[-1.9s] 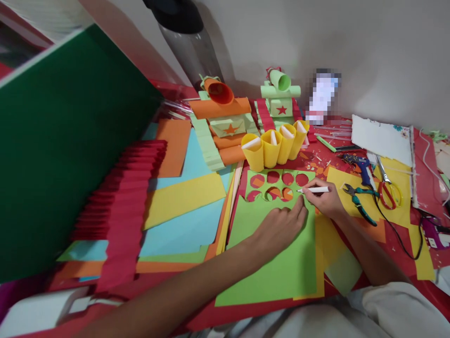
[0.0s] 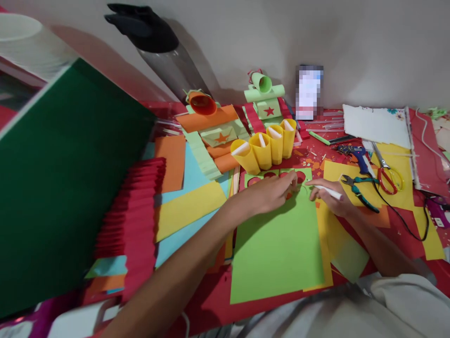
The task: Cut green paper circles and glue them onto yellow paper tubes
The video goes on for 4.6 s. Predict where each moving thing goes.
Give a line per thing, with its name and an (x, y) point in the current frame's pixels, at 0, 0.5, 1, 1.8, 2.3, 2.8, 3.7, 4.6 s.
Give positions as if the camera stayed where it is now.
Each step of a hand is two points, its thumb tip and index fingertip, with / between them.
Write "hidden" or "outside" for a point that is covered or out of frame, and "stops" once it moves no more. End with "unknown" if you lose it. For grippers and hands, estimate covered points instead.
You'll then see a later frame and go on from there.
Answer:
white pen: (326, 192) (314, 191) (311, 192) (313, 192) (329, 184) (326, 187) (321, 192) (317, 195)
right hand: (315, 189)/(304, 189) (299, 194)/(302, 194) (300, 196)/(300, 196) (303, 198)/(303, 197) (316, 187)/(318, 188) (314, 191)/(314, 191) (310, 193)/(306, 193) (306, 197)/(301, 198)

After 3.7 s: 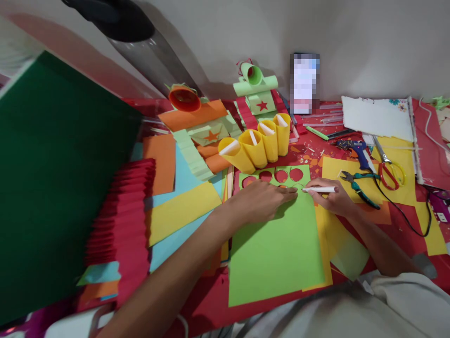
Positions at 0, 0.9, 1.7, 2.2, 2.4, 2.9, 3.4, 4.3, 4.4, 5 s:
left hand: (269, 202)/(297, 194) (273, 194)/(298, 195) (271, 196)/(296, 194) (273, 197)/(295, 194) (273, 198)/(295, 194) (277, 202)/(294, 195) (275, 201)/(292, 196) (286, 203)/(297, 194) stops

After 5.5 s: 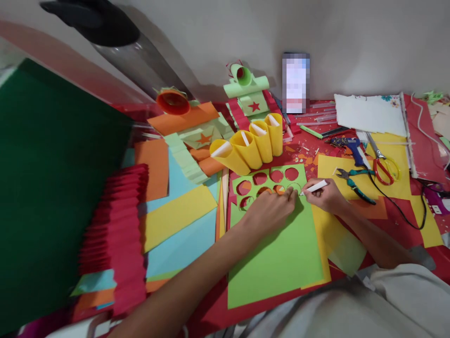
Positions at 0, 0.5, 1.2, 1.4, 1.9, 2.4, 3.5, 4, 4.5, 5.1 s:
white pen: (315, 187) (321, 183) (321, 176) (327, 175) (346, 177) (347, 185) (368, 155) (292, 126) (310, 168) (322, 185)
left hand: (281, 204)/(295, 192) (287, 192)/(293, 187) (280, 185)/(282, 183) (248, 179)/(246, 182) (249, 188)/(244, 191) (255, 209)/(246, 208) (279, 209)/(286, 193) (258, 190)/(263, 185) (280, 194)/(284, 176) (284, 192)/(282, 186)
right hand: (303, 194)/(302, 195) (310, 181)/(303, 174) (311, 183)/(309, 174) (315, 183)/(314, 174) (323, 178)/(332, 180) (330, 174)/(317, 176) (362, 154)/(352, 143) (293, 142)/(286, 133) (294, 185)/(301, 175) (320, 179)/(308, 183)

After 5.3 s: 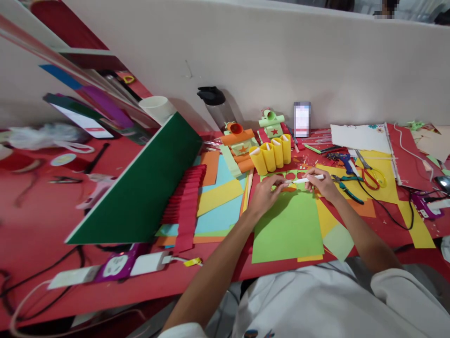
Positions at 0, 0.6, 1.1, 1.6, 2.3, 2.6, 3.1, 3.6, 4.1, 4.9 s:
white pen: (309, 178) (307, 179) (307, 157) (310, 156) (310, 156) (310, 156) (310, 156) (310, 156) hidden hidden
light green paper sheet with circular holes: (287, 221) (287, 221) (287, 221) (287, 221) (287, 221) (287, 223) (291, 221) (318, 191) (314, 181) (304, 162)
scissors with red and yellow handles: (367, 170) (367, 170) (367, 170) (367, 170) (367, 170) (367, 170) (367, 170) (370, 157) (376, 156) (305, 189)
small light green paper circle: hidden hidden (302, 186) (301, 185) (313, 172) (317, 174) (317, 174) hidden hidden hidden
left hand: (287, 184)/(287, 182) (290, 185)/(288, 186) (263, 202)/(263, 196) (255, 194)/(259, 191) (296, 182)/(298, 175) (297, 190)/(297, 181) (298, 186)/(295, 186) (291, 158)/(276, 158) (286, 168)/(274, 172) (280, 160)/(271, 167)
right hand: (306, 176)/(304, 180) (301, 178)/(299, 182) (311, 159)/(305, 157) (299, 188)/(294, 186) (316, 174)/(314, 168) (331, 168)/(329, 162) (365, 174)/(365, 166) (364, 159)/(366, 149) (384, 165)/(358, 147) (305, 189)/(298, 198)

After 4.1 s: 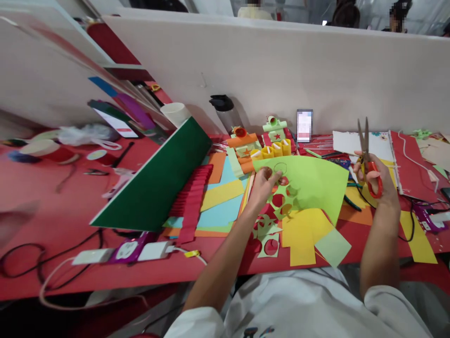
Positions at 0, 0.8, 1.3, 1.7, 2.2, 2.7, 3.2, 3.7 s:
light green paper sheet with circular holes: (307, 185) (297, 166) (300, 161) (297, 155) (293, 159) (296, 158) (295, 159) (289, 159)
scissors with red and yellow handles: (367, 162) (297, 192) (290, 187) (291, 187) (289, 187) (291, 186) stops
left hand: (283, 171)/(272, 175) (278, 164)/(269, 170) (282, 170)/(275, 182) (284, 172)/(280, 188) (281, 170)/(278, 187) (283, 170)/(283, 187) (283, 170)/(280, 188) (279, 166)/(284, 178)
right hand: (375, 172)/(354, 154) (298, 192)/(292, 200) (286, 191)/(283, 194) (284, 194)/(287, 197) (284, 195)/(289, 197) (286, 194)/(288, 193) (288, 193)/(290, 193) (289, 195)/(292, 191)

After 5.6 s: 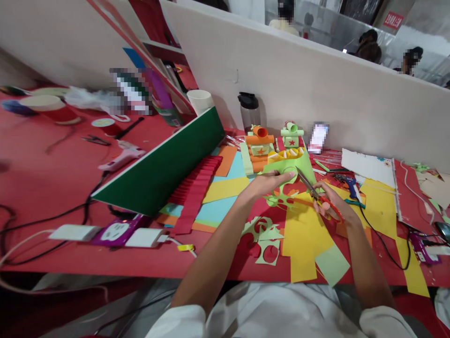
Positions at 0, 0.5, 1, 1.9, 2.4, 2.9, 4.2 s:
light green paper sheet with circular holes: (290, 173) (293, 192) (297, 213) hidden hidden (316, 209) (314, 202)
scissors with red and yellow handles: (315, 194) (354, 175) (322, 184) hidden hidden (349, 178) (340, 179)
right hand: (314, 207)/(313, 193) (362, 181)/(341, 171) (313, 197)/(315, 184) unknown

